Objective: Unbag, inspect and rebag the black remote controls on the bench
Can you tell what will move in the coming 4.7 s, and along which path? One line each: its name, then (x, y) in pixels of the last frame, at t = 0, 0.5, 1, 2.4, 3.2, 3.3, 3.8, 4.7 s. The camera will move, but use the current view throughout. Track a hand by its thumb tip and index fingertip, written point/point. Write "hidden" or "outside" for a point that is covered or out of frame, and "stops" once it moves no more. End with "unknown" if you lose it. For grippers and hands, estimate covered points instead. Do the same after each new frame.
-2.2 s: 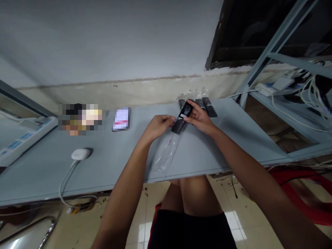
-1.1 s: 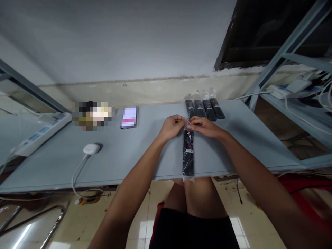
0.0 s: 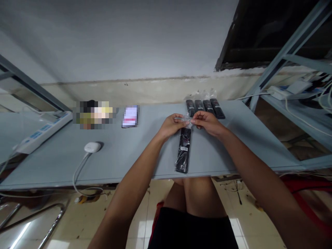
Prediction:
black remote control: (183, 150) (185, 146) (186, 143) (188, 135) (187, 125) (187, 125) (179, 115) (183, 109)
clear plastic bag: (183, 147) (185, 144) (186, 142) (188, 135) (186, 125) (185, 125) (178, 115) (182, 109)
left hand: (190, 123)/(184, 119) (187, 119)/(183, 117) (184, 122)/(185, 120) (190, 127)/(187, 124) (186, 140)/(190, 119) (186, 140)/(189, 119) (184, 129)/(179, 116) (182, 118)/(185, 111)
right hand: (191, 121)/(195, 120) (188, 123)/(188, 125) (191, 123)/(189, 120) (191, 119)/(190, 120) (190, 119)/(187, 111) (192, 117)/(189, 111) (214, 111)/(219, 106) (218, 101)/(217, 102)

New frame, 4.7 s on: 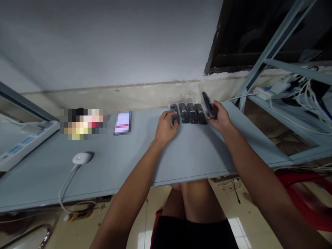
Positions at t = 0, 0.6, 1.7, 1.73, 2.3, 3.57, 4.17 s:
black remote control: (209, 106) (183, 108) (178, 122) (178, 122) (184, 129) hidden (182, 115)
clear plastic bag: (208, 104) (187, 108) (176, 122) (176, 122) (163, 133) (173, 137) (173, 140)
left hand: (176, 122)/(178, 115) (172, 110)/(169, 107) (153, 106)/(145, 99) (158, 107)/(149, 99) (179, 136)/(186, 125) (185, 141)/(187, 130) (182, 129)/(190, 119)
right hand: (209, 104)/(209, 105) (196, 107)/(196, 110) (187, 125)/(183, 120) (186, 125)/(182, 120) (188, 131)/(184, 127) unknown

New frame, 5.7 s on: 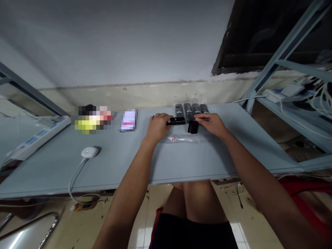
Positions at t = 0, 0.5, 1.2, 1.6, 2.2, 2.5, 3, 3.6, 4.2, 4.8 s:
black battery cover: (193, 127) (189, 131) (191, 120) (191, 121) (191, 121) (191, 120) (191, 121) (191, 121) (191, 120) (195, 118)
right hand: (195, 120)/(194, 119) (195, 133)/(184, 126) (195, 127)/(191, 118) (195, 127)/(193, 116) (195, 126)/(192, 118) (196, 126)/(193, 112) (195, 126)/(193, 112) (195, 126)/(192, 112) (196, 126)/(193, 113) (198, 115)/(197, 120)

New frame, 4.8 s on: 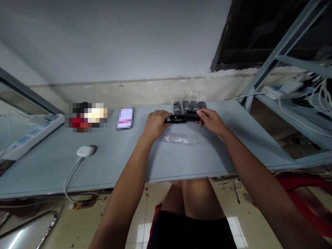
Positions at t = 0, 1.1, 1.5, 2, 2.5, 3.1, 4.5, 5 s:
black remote control: (175, 119) (186, 122) (199, 111) (196, 114) (191, 113) (190, 117) (182, 153) (180, 154)
clear plastic bag: (175, 139) (175, 139) (173, 136) (161, 134) (159, 136) (169, 145) (182, 153) (181, 150)
left hand: (168, 123)/(173, 116) (187, 127)/(191, 120) (187, 147)/(191, 132) (182, 132)/(182, 122) (184, 127)/(180, 120) (183, 121)/(182, 121) (184, 125)/(185, 125) (181, 121)/(181, 124)
right hand: (196, 112)/(195, 118) (191, 120)/(187, 118) (197, 112)/(200, 100) (193, 116)/(210, 96) (186, 117)/(210, 98) (187, 120)/(200, 98) (184, 129)/(190, 135) (187, 122)/(192, 128)

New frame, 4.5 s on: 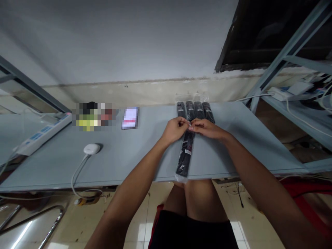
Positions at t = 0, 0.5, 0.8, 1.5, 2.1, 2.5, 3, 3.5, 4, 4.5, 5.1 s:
black remote control: (185, 154) (180, 156) (175, 157) (184, 146) (192, 144) (194, 143) hidden (218, 110) (211, 109) (218, 111) (218, 111)
clear plastic bag: (185, 154) (183, 151) (182, 151) (185, 142) (190, 142) (193, 142) (210, 121) (218, 110) (212, 108) (218, 111) (218, 111)
black remote control: (208, 112) (208, 112) (208, 112) (208, 112) (208, 112) (208, 112) (208, 112) (208, 112) (208, 112) (204, 112) (180, 105)
clear plastic bag: (207, 110) (207, 110) (207, 110) (207, 110) (207, 110) (207, 110) (207, 110) (207, 110) (207, 110) (204, 110) (188, 104)
left hand: (187, 125)/(189, 125) (185, 121)/(185, 124) (187, 122)/(186, 121) (189, 122)/(185, 124) (187, 118)/(187, 123) (190, 128)/(188, 121) (185, 122)/(185, 120) (187, 125)/(188, 126) (187, 125)/(188, 127) (187, 126)/(189, 127) (189, 118)/(182, 112)
right hand: (188, 129)/(193, 135) (190, 123)/(195, 128) (192, 121)/(196, 120) (191, 125)/(188, 122) (194, 118)/(190, 124) (189, 129)/(191, 124) (206, 115)/(205, 106) (217, 105)/(219, 103) (208, 108)/(210, 107) (201, 114)/(206, 106) (197, 108)/(201, 108)

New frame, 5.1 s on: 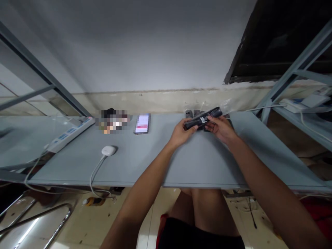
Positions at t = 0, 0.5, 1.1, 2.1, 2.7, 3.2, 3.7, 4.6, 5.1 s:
black remote control: (203, 119) (195, 123) (204, 128) (207, 136) (210, 131) (224, 124) (206, 122) (200, 131) (195, 126)
clear plastic bag: (206, 117) (195, 121) (196, 124) (187, 133) (185, 132) (184, 133) (186, 136) (188, 139) (188, 139)
black battery cover: hidden hidden hidden hidden hidden hidden hidden (205, 128) (207, 121)
left hand: (199, 126)/(192, 120) (178, 111)/(180, 108) (175, 110)/(174, 107) (199, 141)/(202, 125) (187, 135)/(192, 127) (190, 136)/(194, 128) (193, 137)/(200, 132) (193, 133)/(199, 125) (184, 128)/(188, 122)
right hand: (207, 117)/(210, 116) (206, 121)/(204, 124) (208, 124)/(201, 124) (204, 134)/(197, 129) (213, 124)/(214, 123) (221, 111)/(222, 113) (203, 125)/(205, 123) (198, 129)/(198, 127) (206, 124)/(205, 119)

